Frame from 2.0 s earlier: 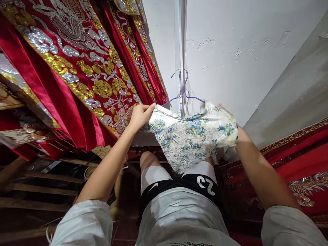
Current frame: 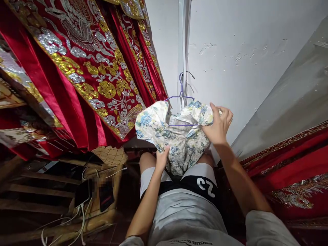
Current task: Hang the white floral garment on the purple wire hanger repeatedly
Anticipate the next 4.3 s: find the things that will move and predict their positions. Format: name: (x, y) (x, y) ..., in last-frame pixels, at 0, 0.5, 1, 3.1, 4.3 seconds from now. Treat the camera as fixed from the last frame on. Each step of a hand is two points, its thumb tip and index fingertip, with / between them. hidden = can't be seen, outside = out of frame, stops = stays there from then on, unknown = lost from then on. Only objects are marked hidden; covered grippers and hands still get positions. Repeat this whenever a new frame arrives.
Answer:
white floral garment: (177, 137) (174, 136) (176, 138) (191, 144) (179, 147)
left hand: (168, 145)/(164, 143) (170, 152)/(167, 148) (168, 155)/(159, 149) (191, 143)/(190, 143) unknown
right hand: (200, 122)/(207, 107) (181, 143)/(183, 148) (185, 149)/(186, 154) (192, 134)/(181, 142) (195, 124)/(191, 124)

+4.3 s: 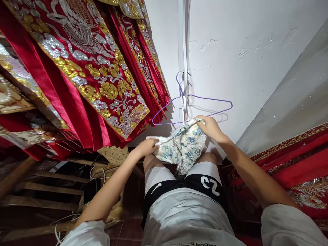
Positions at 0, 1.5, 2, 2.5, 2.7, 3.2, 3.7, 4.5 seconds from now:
white floral garment: (182, 146) (184, 135) (188, 134) (188, 132) (191, 128) (171, 178) (181, 135) (182, 140)
purple wire hanger: (187, 105) (184, 99) (183, 99) (181, 98) (177, 96) (166, 142) (201, 100) (187, 105)
right hand: (198, 123)/(193, 122) (212, 112)/(215, 99) (214, 109)/(210, 116) (226, 102)/(220, 110) (230, 91)/(217, 102) (180, 145)/(182, 120) (205, 124)/(218, 102) (204, 133)/(204, 120)

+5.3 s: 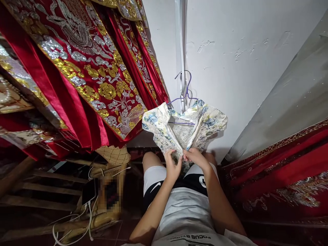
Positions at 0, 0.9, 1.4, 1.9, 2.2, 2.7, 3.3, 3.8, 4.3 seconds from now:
white floral garment: (183, 135) (185, 134) (184, 136) (183, 135) (188, 132) (187, 136) (189, 159) (192, 146) (185, 147)
left hand: (179, 157)/(174, 153) (179, 139)/(176, 133) (184, 112)/(184, 115) (142, 120)/(144, 124) (149, 121)/(150, 123) (160, 130)/(162, 130) (192, 143)/(190, 128) (174, 153)/(162, 155) (155, 143)/(156, 145)
right hand: (180, 151)/(184, 161) (184, 111)/(183, 120) (184, 112)/(184, 120) (187, 138)/(188, 144) (192, 139)/(195, 146) (183, 147)/(186, 154) (187, 145)/(184, 143) (203, 115)/(203, 110) (203, 126)/(201, 127)

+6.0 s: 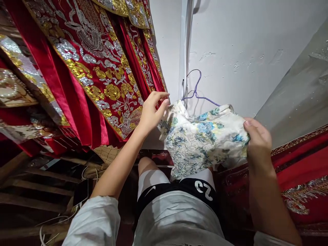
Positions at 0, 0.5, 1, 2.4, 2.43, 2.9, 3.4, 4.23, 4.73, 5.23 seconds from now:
white floral garment: (202, 139) (202, 151) (163, 177) (180, 139) (180, 140) (184, 137) (179, 133) (183, 135) (180, 136) (180, 141)
purple wire hanger: (196, 102) (193, 111) (162, 149) (180, 106) stops
left hand: (168, 100)/(170, 97) (187, 108)/(186, 104) (166, 135)/(163, 145) (160, 133)/(153, 129) (163, 135)/(155, 133) (173, 130)/(168, 128) (181, 147)/(181, 146) (181, 151)/(182, 153) (185, 159)/(183, 164) (181, 114)/(182, 117)
right hand: (240, 120)/(236, 123) (230, 148)/(221, 149) (189, 142)/(187, 138) (230, 119)/(224, 124) (230, 121)/(224, 125) (219, 127)/(215, 128) (184, 141)/(184, 151) (180, 142)/(182, 151) (182, 112)/(182, 120) (186, 116)/(183, 123)

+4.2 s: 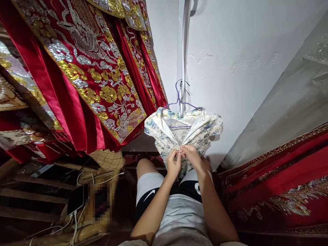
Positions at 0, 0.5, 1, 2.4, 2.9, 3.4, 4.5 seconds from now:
white floral garment: (182, 137) (179, 138) (179, 143) (177, 138) (185, 141) (183, 163) (183, 150)
left hand: (180, 153)/(182, 156) (185, 162)/(182, 166) (181, 116)/(181, 119) (156, 108)/(156, 111) (157, 138)/(157, 139) (193, 155)/(193, 153) (152, 138)/(150, 138)
right hand: (179, 144)/(182, 153) (181, 113)/(181, 122) (185, 117)/(183, 125) (179, 130)/(183, 135) (182, 151)/(187, 156) unknown

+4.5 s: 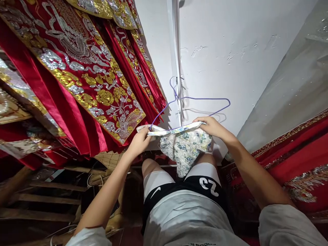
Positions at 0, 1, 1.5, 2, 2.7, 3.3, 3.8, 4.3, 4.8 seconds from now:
white floral garment: (184, 146) (181, 138) (192, 135) (184, 134) (177, 190) (187, 133) (181, 138) (179, 138) (184, 134)
purple wire hanger: (183, 109) (180, 102) (176, 100) (177, 102) (170, 143) (195, 96) (181, 107) stops
left hand: (153, 136)/(151, 137) (152, 119)/(154, 116) (151, 102)/(150, 102) (155, 108)/(155, 111) (175, 134)/(174, 135) (134, 115)/(150, 117) (168, 148)/(166, 147) (163, 152)/(152, 150) (181, 152)/(183, 153)
right hand: (200, 127)/(191, 126) (205, 114)/(206, 103) (208, 110)/(213, 119) (222, 103)/(218, 112) (179, 148)/(179, 119) (202, 116)/(209, 89) (197, 135)/(196, 135) (183, 145)/(185, 154) (181, 147)/(182, 155)

